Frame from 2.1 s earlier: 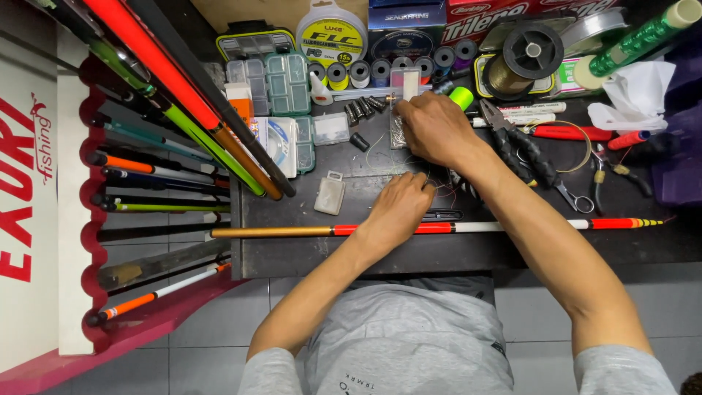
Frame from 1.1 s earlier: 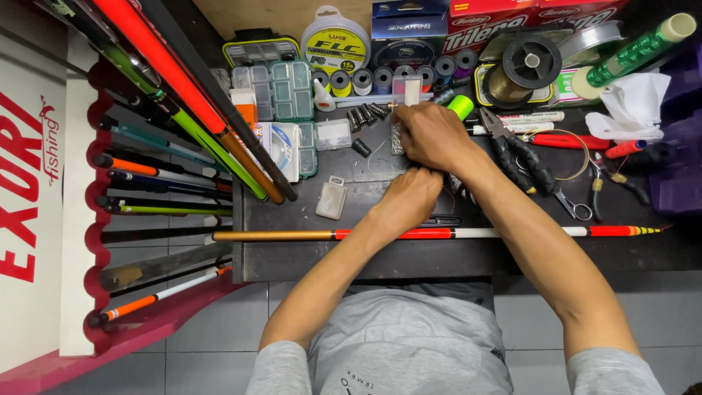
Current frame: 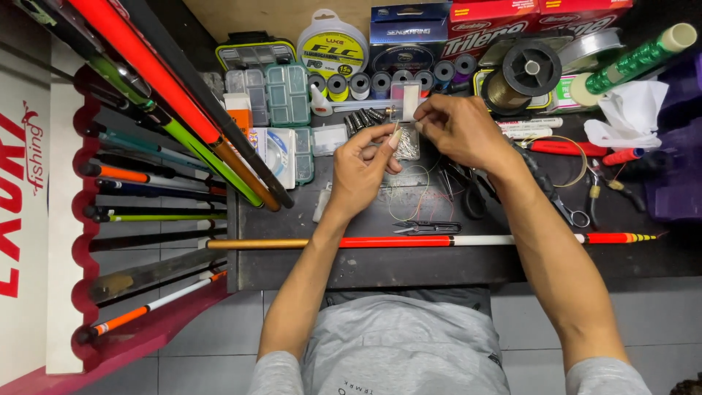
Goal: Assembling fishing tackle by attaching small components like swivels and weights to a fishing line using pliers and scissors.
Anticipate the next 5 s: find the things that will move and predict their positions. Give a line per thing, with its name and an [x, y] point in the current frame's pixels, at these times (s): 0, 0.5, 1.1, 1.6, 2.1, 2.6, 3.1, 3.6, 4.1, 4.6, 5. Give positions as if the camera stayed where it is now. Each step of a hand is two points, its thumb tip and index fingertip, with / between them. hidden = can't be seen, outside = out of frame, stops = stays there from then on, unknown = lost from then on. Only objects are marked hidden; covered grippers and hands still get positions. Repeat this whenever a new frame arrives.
thin straight metal wire: [396, 128] [392, 122] [428, 59] [461, 45] [469, 55] [475, 63] [481, 70] hidden hidden hidden hidden
tiny metal swivel: [415, 121] [408, 122] [451, 49] [476, 43] [476, 43] [476, 42] [501, 65] [494, 59] [501, 91] [495, 86] [491, 84]
left hand: [394, 141]/[395, 126] [391, 133]/[393, 122] [421, 81]/[423, 58] [451, 63]/[451, 44] [444, 67]/[459, 42] [449, 71]/[460, 42] [456, 101]/[474, 72] [464, 90]/[474, 60] [449, 117]/[482, 90] [451, 108]/[479, 85] [456, 109]/[476, 87]
right hand: [424, 130]/[417, 121] [418, 131]/[411, 124] [462, 49]/[473, 37] [494, 44]/[522, 46] [483, 52]/[510, 61] [484, 60]/[518, 59] [559, 54]/[574, 52] [510, 62]/[506, 40] [488, 91]/[492, 79] [497, 81]/[494, 80] [495, 78]/[488, 90]

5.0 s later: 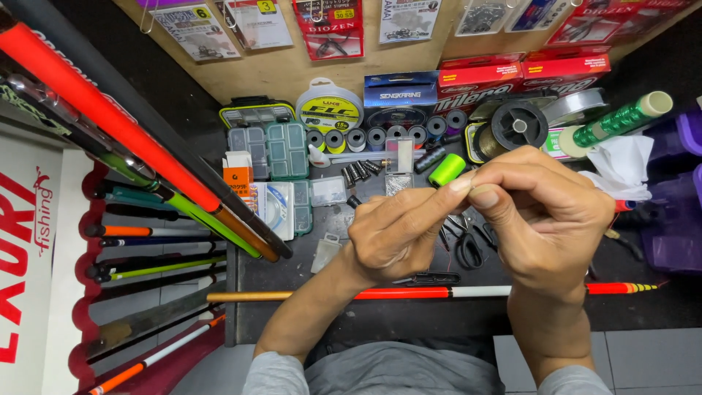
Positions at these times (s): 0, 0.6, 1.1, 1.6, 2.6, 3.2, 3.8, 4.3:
black-handled combination pliers: [496, 205] [496, 205] [496, 205] [496, 205] [520, 267] [492, 291] [497, 293] [503, 294]
tiny metal swivel: [472, 184] [462, 169] [473, 178] [468, 177] [424, 267] [429, 277] [432, 275] [435, 275]
left hand: [442, 201]/[457, 189] [441, 187]/[443, 173] [456, 201]/[458, 185] [451, 201]/[454, 185] [413, 281]/[413, 270] [417, 287]/[417, 279] [408, 283]/[419, 280] [420, 281]/[423, 284]
right hand: [474, 183]/[469, 188] [495, 167]/[475, 163] [480, 182]/[478, 190] [501, 189]/[509, 174] [497, 278]/[535, 280] [474, 311]/[521, 313] [492, 301]/[536, 311] [511, 286]/[548, 325]

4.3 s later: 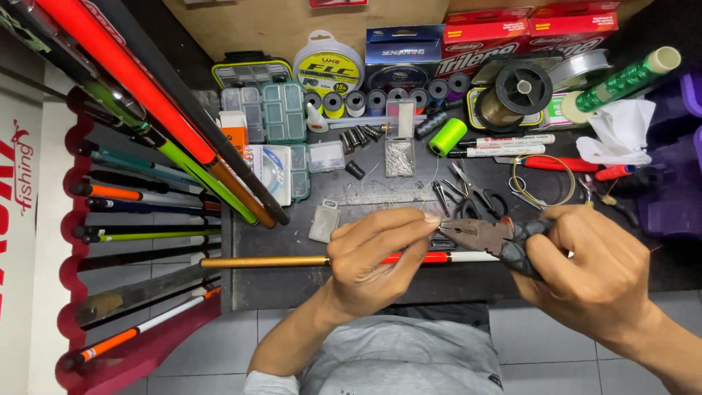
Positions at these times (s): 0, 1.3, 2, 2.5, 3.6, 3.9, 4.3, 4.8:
black-handled combination pliers: [510, 242] [501, 260] [510, 265] [517, 262] [467, 276] [478, 278] [466, 249] [479, 191]
small translucent plastic case with hang tab: [324, 222] [324, 222] [324, 222] [324, 222] [400, 258] [414, 272] [371, 229] [345, 202]
thin straight metal wire: hidden hidden [412, 207] hidden hidden hidden hidden [395, 221]
tiny metal swivel: [442, 221] [444, 235] [455, 245] [467, 241] [411, 266] [416, 238] [422, 201] [430, 156]
left hand: [428, 224]/[433, 222] [426, 233]/[436, 236] [438, 234]/[447, 240] [432, 221]/[430, 207] [403, 235]/[443, 228] [419, 247]/[440, 252] [430, 219]/[425, 200] [356, 200]/[343, 181]
right hand: [519, 233]/[556, 269] [481, 276]/[524, 281] [514, 274]/[493, 257] [518, 265]/[505, 257] [464, 285]/[465, 274] [472, 287]/[472, 279] [447, 250]/[460, 241] [463, 207]/[501, 198]

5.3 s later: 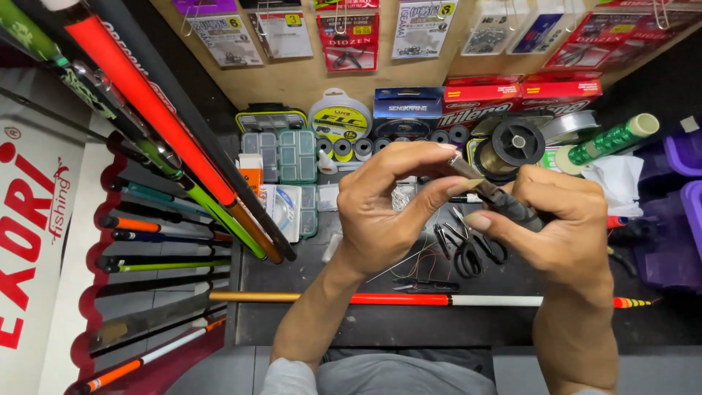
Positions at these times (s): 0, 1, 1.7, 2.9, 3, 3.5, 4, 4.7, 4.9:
black-handled combination pliers: [499, 197] [493, 180] [498, 176] [506, 183] [522, 181] [559, 189] [559, 193] [571, 183] [576, 182]
tiny metal swivel: [453, 160] [432, 165] [433, 156] [444, 149] [434, 145] hidden hidden hidden hidden
left hand: [459, 183]/[446, 152] [416, 155]/[424, 151] [421, 148]/[425, 150] [421, 157]/[430, 152] [419, 151]/[424, 148] [366, 206]/[367, 205] [353, 220]/[351, 225] [391, 389]/[372, 391] outside
right hand: [468, 214]/[533, 226] [459, 199]/[506, 195] [460, 173]/[517, 195] [473, 200]/[512, 193] [484, 191]/[536, 196] [519, 206]/[567, 207] [520, 211]/[562, 210] [532, 206]/[562, 196] [538, 203]/[567, 198]

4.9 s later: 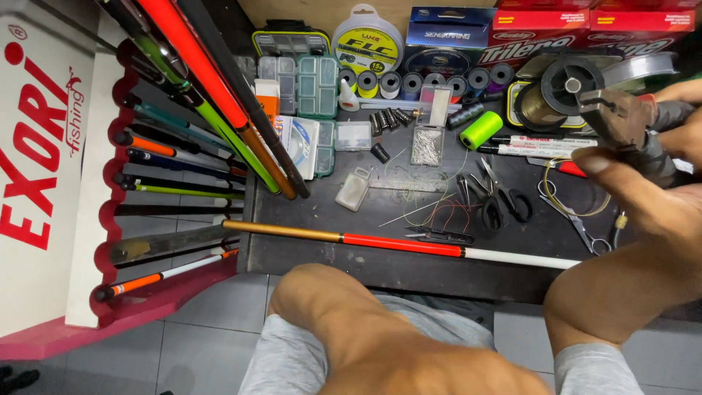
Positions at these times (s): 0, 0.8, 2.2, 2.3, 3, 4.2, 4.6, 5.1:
black-handled combination pliers: [645, 129] [636, 131] [617, 167] [611, 163] [566, 173] [556, 170] [569, 176] [569, 176]
thin straight metal wire: [415, 211] [415, 211] [415, 211] [415, 211] [415, 211] hidden [423, 92] [412, 84]
left hand: outside/[380, 383] [346, 131]/[344, 148] [438, 366]/[435, 366] outside [424, 235]/[424, 223] [430, 204]/[439, 198] [414, 106]/[423, 99] [405, 103]/[410, 92]
right hand: [590, 153]/[627, 150] [570, 142]/[631, 163] [581, 172]/[625, 202] [579, 170]/[615, 194] [555, 189]/[574, 185] [531, 156]/[542, 151] [448, 158]/[444, 142] [402, 172]/[423, 181]

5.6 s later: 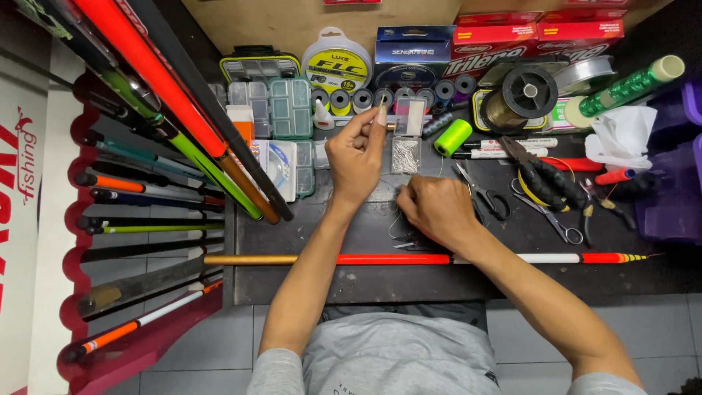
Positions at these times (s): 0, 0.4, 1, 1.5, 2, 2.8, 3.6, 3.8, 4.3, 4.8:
thin straight metal wire: [383, 102] [387, 108] [399, 113] [401, 113] [401, 113] [420, 120] [437, 126] [441, 127] [447, 131] [432, 129]
left hand: [380, 120]/[383, 110] [381, 124]/[385, 115] [394, 130]/[398, 118] [394, 129]/[399, 119] [394, 130]/[398, 120] [410, 139]/[414, 126] [425, 145]/[430, 133] [429, 148]/[436, 133] [428, 154]/[438, 143] [414, 150]/[419, 134]
right hand: [402, 189]/[418, 198] [447, 184]/[446, 182] [409, 159]/[410, 154] [407, 158]/[412, 155] [413, 152]/[408, 147] [447, 135]/[436, 127] [441, 141]/[447, 132] [441, 143]/[445, 135] [445, 145]/[458, 140] [454, 139]/[463, 136]

